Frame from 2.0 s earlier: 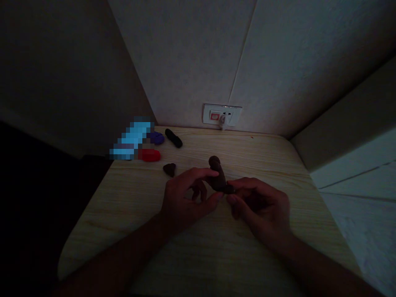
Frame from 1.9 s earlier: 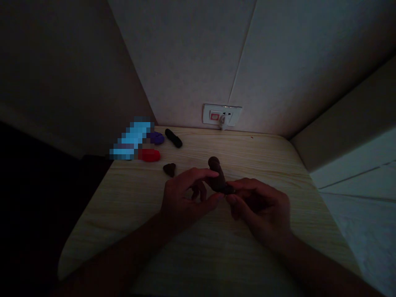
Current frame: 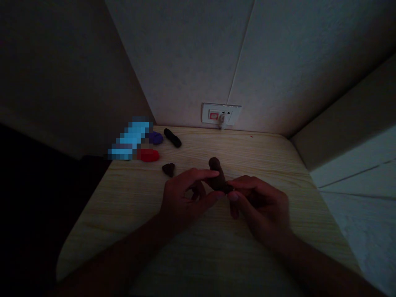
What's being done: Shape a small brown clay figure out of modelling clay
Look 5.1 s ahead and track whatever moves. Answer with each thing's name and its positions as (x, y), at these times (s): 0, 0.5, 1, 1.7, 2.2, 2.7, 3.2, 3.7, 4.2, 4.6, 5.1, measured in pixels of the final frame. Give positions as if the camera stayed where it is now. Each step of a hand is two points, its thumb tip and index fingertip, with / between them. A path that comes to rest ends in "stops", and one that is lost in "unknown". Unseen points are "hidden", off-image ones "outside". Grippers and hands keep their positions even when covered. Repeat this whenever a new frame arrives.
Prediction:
small brown clay figure: (218, 176) (219, 177) (216, 174) (216, 166) (212, 167) (214, 167) (220, 173) (218, 174) (221, 177) (221, 180) (220, 175)
left hand: (224, 194)/(220, 175) (226, 198)/(219, 177) (224, 193)/(215, 179) (221, 186)/(205, 171) (221, 186)/(218, 169) (219, 185)/(222, 171) (221, 188)/(225, 174) (223, 190)/(222, 179) (222, 186)/(221, 185) (221, 188)/(224, 187) (225, 193)/(222, 181)

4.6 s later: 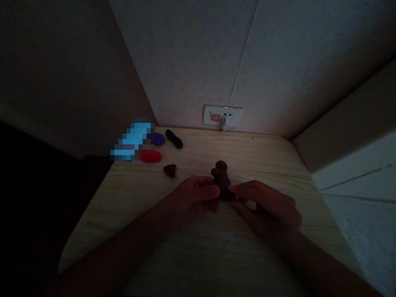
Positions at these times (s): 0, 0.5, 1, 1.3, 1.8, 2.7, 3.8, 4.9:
small brown clay figure: (223, 181) (221, 177) (212, 174) (212, 175) (212, 175) (216, 172) (214, 175) (220, 175)
left hand: (222, 189)/(225, 189) (226, 195)/(223, 182) (226, 194)/(217, 170) (226, 196)/(217, 176) (226, 197)/(218, 177) (226, 193)/(223, 174) (224, 196)/(222, 179) (220, 189)/(227, 177)
right hand: (228, 201)/(227, 191) (226, 201)/(229, 188) (228, 192)/(231, 185) (228, 192)/(229, 187) (228, 196)/(230, 187) (230, 197)/(233, 191) (230, 198)/(230, 193) (230, 201)/(226, 190)

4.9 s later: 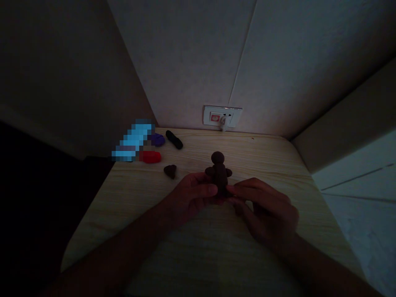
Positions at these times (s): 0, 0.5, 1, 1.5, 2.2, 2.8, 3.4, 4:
small brown clay figure: (220, 175) (213, 164) (225, 176) (233, 170) (225, 177) (226, 175) stops
left hand: (220, 189)/(227, 177) (213, 178)/(219, 167) (222, 190)/(221, 168) (207, 171)/(204, 163) (195, 163)/(195, 164) (196, 164)/(196, 164) (194, 164)/(194, 163) (174, 160)/(180, 153)
right hand: (230, 201)/(225, 190) (239, 190)/(246, 167) (233, 184)/(234, 160) (233, 175)/(240, 157) (226, 181)/(233, 162) (229, 178)/(234, 162) (238, 168)/(243, 158) (247, 163)/(248, 158)

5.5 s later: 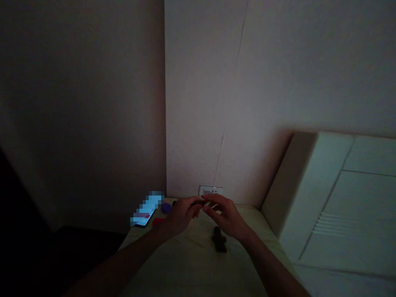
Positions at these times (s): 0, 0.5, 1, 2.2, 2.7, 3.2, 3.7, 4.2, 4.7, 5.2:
lump of brown clay: (201, 203) (201, 257) (200, 253) (202, 249) (202, 251) (202, 255) (198, 255) (202, 253) (203, 258) (200, 254)
left hand: (202, 205)/(204, 210) (199, 257)/(196, 276) (202, 259)/(203, 261) (200, 255)/(200, 251) (199, 256)/(202, 255) (203, 259)/(203, 255) (199, 244)/(198, 263) (201, 261)/(200, 255) (205, 267)/(205, 247) (199, 248)/(201, 261)
right hand: (204, 207)/(200, 199) (199, 266)/(194, 263) (205, 254)/(204, 255) (203, 257)/(212, 240) (201, 261)/(200, 251) (201, 267)/(206, 253) (200, 257)/(200, 258) (199, 265)/(201, 253) (202, 266)/(204, 269) (202, 264)/(202, 255)

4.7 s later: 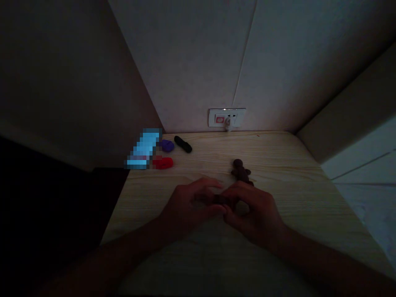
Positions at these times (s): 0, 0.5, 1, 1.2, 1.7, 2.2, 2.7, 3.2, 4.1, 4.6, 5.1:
lump of brown clay: (222, 200) (218, 198) (222, 198) (220, 203) (222, 196) (220, 202) (221, 200) (219, 195) (220, 203) (215, 201) (212, 205)
left hand: (226, 209)/(223, 186) (216, 191)/(220, 201) (224, 202)/(218, 197) (222, 203)/(219, 206) (224, 204)/(211, 194) (223, 208)/(221, 202) (221, 205)/(218, 198) (221, 197)/(223, 196) (227, 212)/(222, 205) (222, 208)/(226, 199) (216, 207)/(223, 204)
right hand: (221, 205)/(224, 209) (222, 207)/(220, 199) (220, 208)/(225, 200) (221, 206)/(221, 203) (219, 210)/(218, 194) (219, 210)/(226, 211) (227, 209)/(225, 208) (222, 209)/(226, 197) (226, 209)/(230, 211) (229, 208)/(223, 207) (224, 210)/(220, 207)

